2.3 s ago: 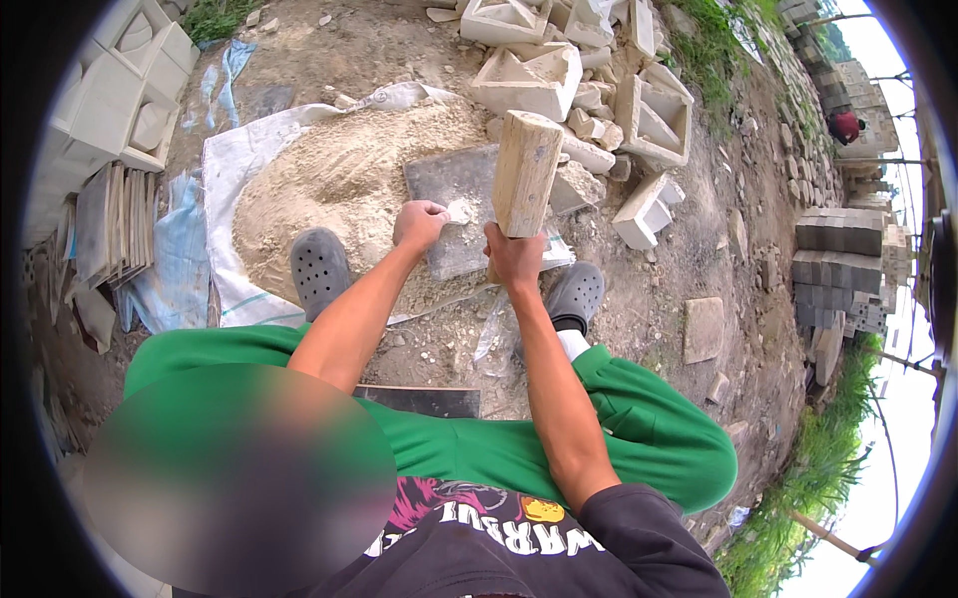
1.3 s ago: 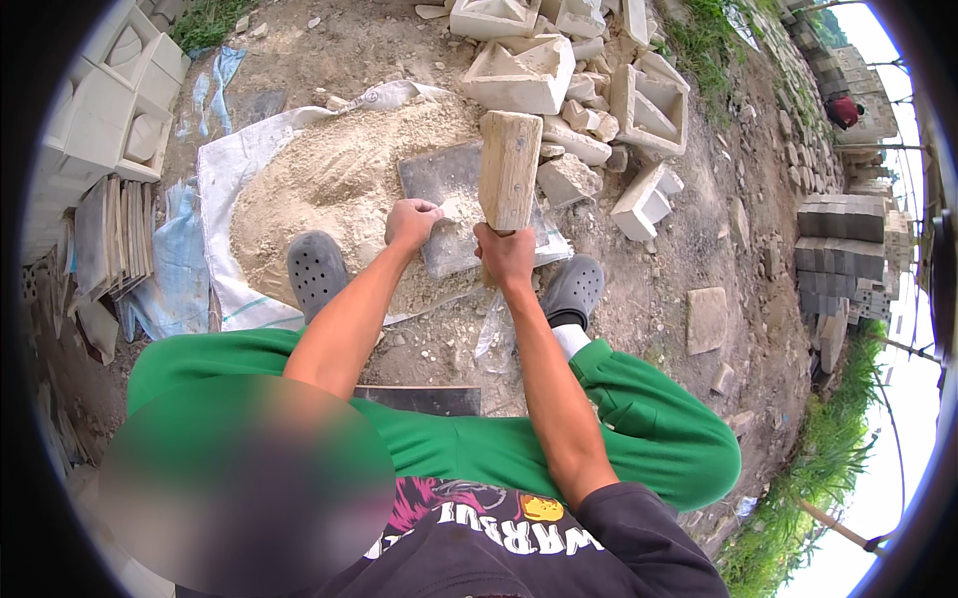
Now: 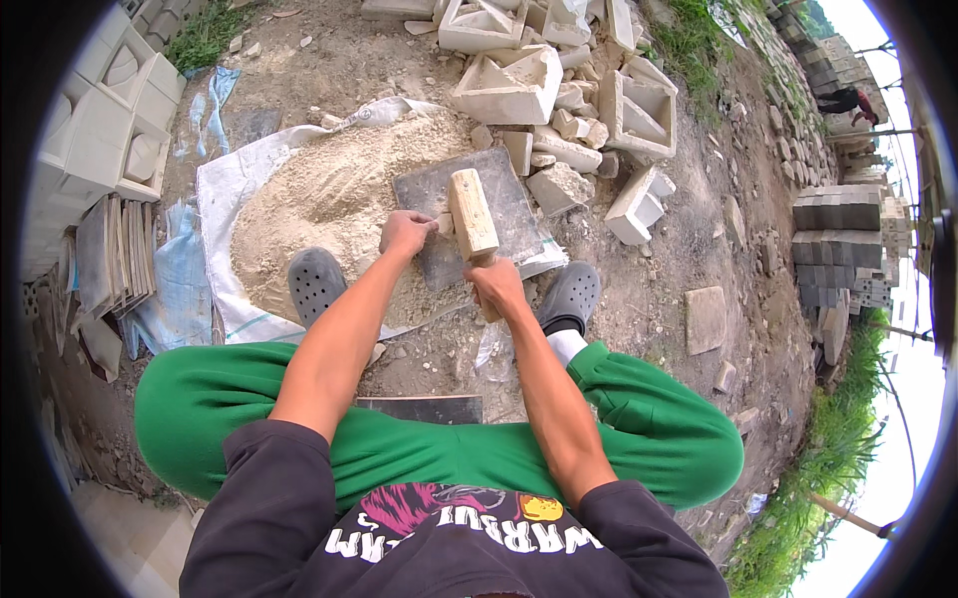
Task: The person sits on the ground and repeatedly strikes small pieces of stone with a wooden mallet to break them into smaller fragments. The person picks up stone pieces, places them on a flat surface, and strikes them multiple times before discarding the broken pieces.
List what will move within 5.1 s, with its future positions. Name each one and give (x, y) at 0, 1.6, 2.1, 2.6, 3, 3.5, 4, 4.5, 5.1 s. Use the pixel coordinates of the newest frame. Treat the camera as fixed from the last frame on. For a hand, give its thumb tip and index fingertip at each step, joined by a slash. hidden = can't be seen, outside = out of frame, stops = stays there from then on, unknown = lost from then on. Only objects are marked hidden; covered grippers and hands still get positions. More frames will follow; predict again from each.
wooden mallet: (474, 221) (488, 226) (475, 221) (468, 223) (465, 229) (479, 229) (513, 232) (508, 234) (506, 214)
left hand: (438, 228)/(433, 225) (445, 219)/(432, 229) (442, 229)/(429, 235) (439, 227)/(427, 232) (440, 226)/(428, 230) (437, 224)/(411, 212) (398, 203)/(395, 197) (396, 199)/(392, 197) (454, 228)/(453, 212)
right hand: (472, 273)/(479, 279) (477, 276)/(482, 281) (465, 270)/(471, 277) (465, 275)/(473, 278) (470, 271)/(479, 275) (479, 277)/(486, 283) (494, 280)/(498, 285) (491, 280)/(493, 285) (487, 266)/(490, 271)

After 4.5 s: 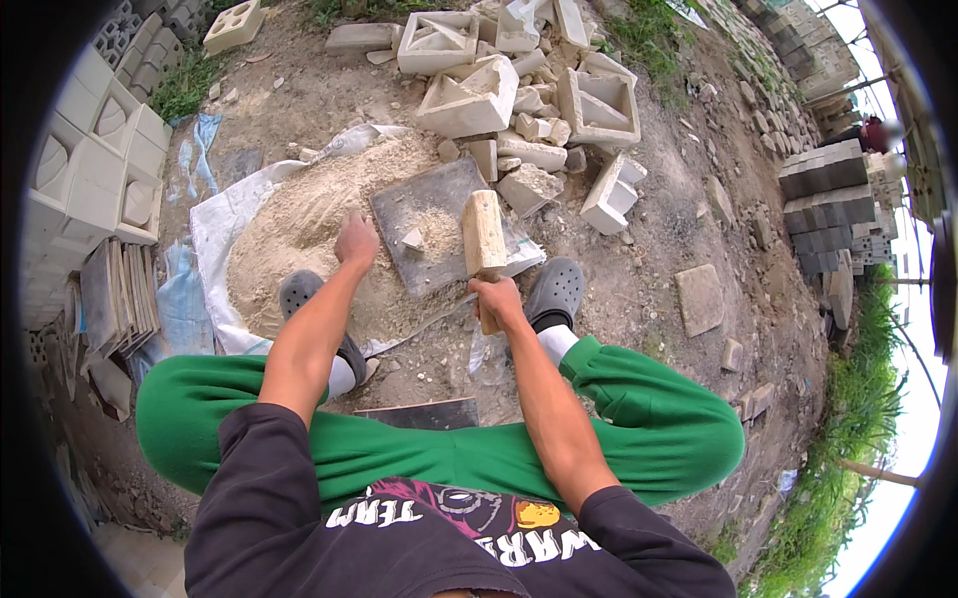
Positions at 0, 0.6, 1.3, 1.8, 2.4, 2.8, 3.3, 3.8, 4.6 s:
wooden mallet: (484, 239) (478, 220) (464, 198) (466, 208) (454, 226) (455, 229) (449, 219) (441, 219) (447, 224)
left hand: (376, 221)/(373, 220) (432, 241)/(430, 226) (429, 238)/(429, 235) (424, 229)/(424, 220) (419, 225)/(416, 213) (419, 238)/(413, 219) (417, 238)/(415, 221) (413, 227)/(406, 225) (419, 238)/(416, 237)
right hand: (473, 286)/(476, 290) (467, 271)/(471, 276) (457, 255)/(463, 261) (462, 264)/(467, 268) (449, 274)/(458, 270) (447, 277)/(459, 279) (444, 271)/(458, 272) (443, 271)/(456, 261) (440, 274)/(450, 272)

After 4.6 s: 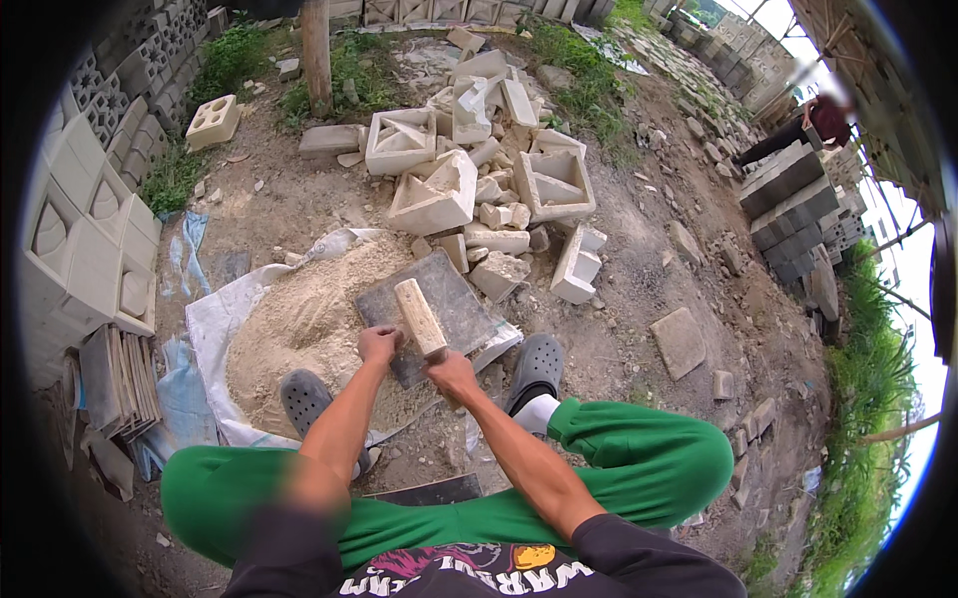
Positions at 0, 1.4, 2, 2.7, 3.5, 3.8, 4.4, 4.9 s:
wooden mallet: (422, 320) (435, 325) (418, 306) (427, 321) (426, 327) (443, 317) (417, 328) (429, 329)

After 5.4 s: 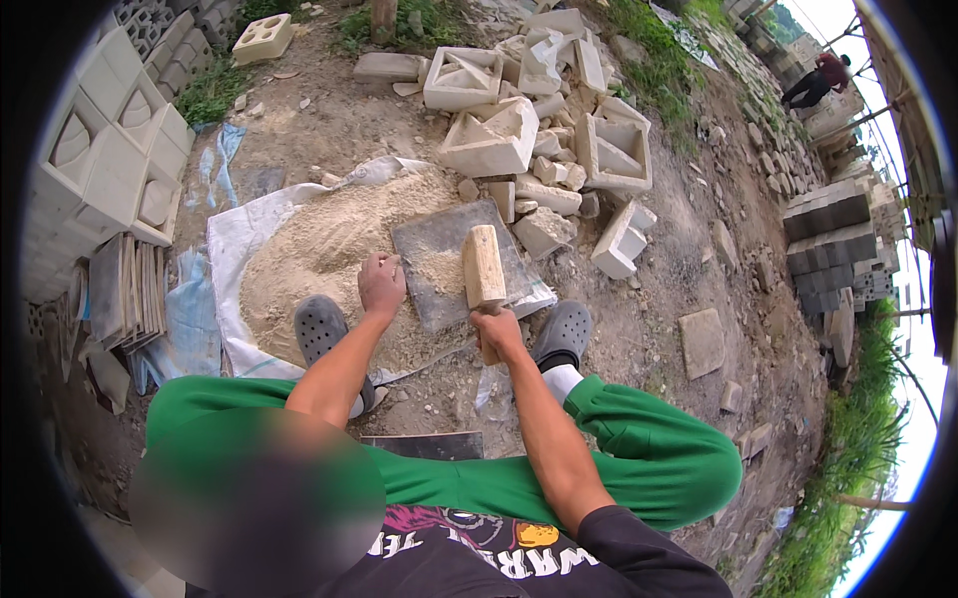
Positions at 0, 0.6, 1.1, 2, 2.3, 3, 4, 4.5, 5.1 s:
wooden mallet: (484, 272) (485, 270) (454, 264) (530, 203) (581, 175) (465, 190) (418, 272) (415, 272) (491, 215)
flat grey square slab: (454, 263) (454, 263) (454, 263) (472, 259) (461, 260) (408, 237) (334, 240) (335, 240) (372, 231)
left hand: (400, 267)/(398, 259) (431, 268)/(426, 267) (397, 265)/(392, 255) (438, 278)/(433, 294) (422, 272)/(427, 294) (361, 253)/(371, 252) (325, 260)/(328, 263) (326, 264)/(326, 265) (375, 258)/(346, 252)
right hand: (474, 316)/(477, 321) (474, 315)/(479, 321) (451, 309)/(462, 316) (567, 247)/(590, 245) (608, 244)/(628, 247) (525, 243)/(546, 231) (430, 319)/(436, 310) (420, 315)/(430, 308) (467, 274)/(481, 271)

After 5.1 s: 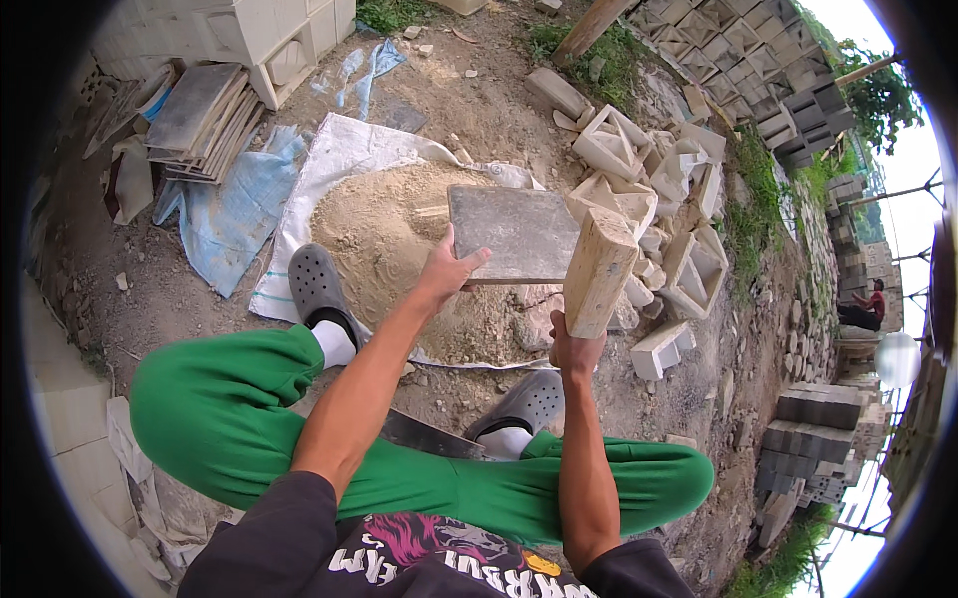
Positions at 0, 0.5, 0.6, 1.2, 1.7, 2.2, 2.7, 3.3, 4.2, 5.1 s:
wooden mallet: (597, 277) (581, 329) (571, 332) (556, 325) (558, 329) (560, 329) (563, 329) (554, 311) (551, 308) (559, 331)
flat grey square slab: (513, 235) (539, 297) stops
small pale stone piece: (479, 268) (479, 268) (479, 268) (478, 265) (480, 272) (519, 298) (524, 299) (518, 302) (521, 297) (538, 305)
left hand: (487, 255)/(452, 231) (508, 322)/(487, 284) (498, 317)/(482, 289) (476, 276)/(470, 256) (480, 283)/(472, 267) (514, 310)/(518, 294) (518, 299)/(515, 289) (507, 300)/(503, 296) (504, 294)/(499, 293) (525, 306)/(525, 305)
right hand: (552, 313)/(562, 316) (552, 359)/(554, 369) (547, 362)/(549, 372) (533, 359)/(535, 365) (530, 360)/(534, 364) (535, 365)/(540, 366) (533, 362)/(536, 360) (523, 343)/(525, 350) (523, 342)/(524, 347) (533, 363)/(534, 366)

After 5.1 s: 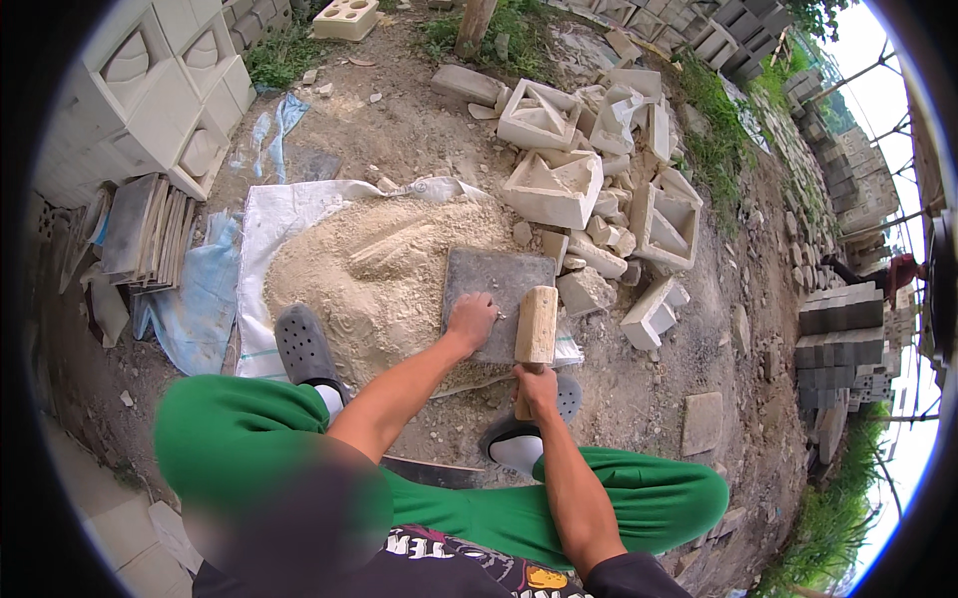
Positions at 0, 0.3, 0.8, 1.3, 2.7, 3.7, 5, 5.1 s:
wooden mallet: (536, 329) (531, 321) (521, 314) (502, 302) (501, 313) (510, 313) (520, 301) (527, 296)
small pale stone piece: (497, 314) (495, 311) (491, 306) (466, 310) (471, 311) (467, 307) (474, 307) (477, 306)
left hand: (491, 315)/(491, 314) (493, 314)/(493, 309) (493, 311)/(488, 306) (458, 321)/(459, 303) (474, 318)/(471, 298) (473, 310)/(470, 299) stops
right hand: (518, 369)/(521, 371) (514, 366)/(523, 366) (504, 358)/(507, 362) (493, 349)/(501, 353) (487, 358)/(495, 361) (492, 355)/(500, 357) (498, 344)/(502, 352) (502, 341)/(505, 346)

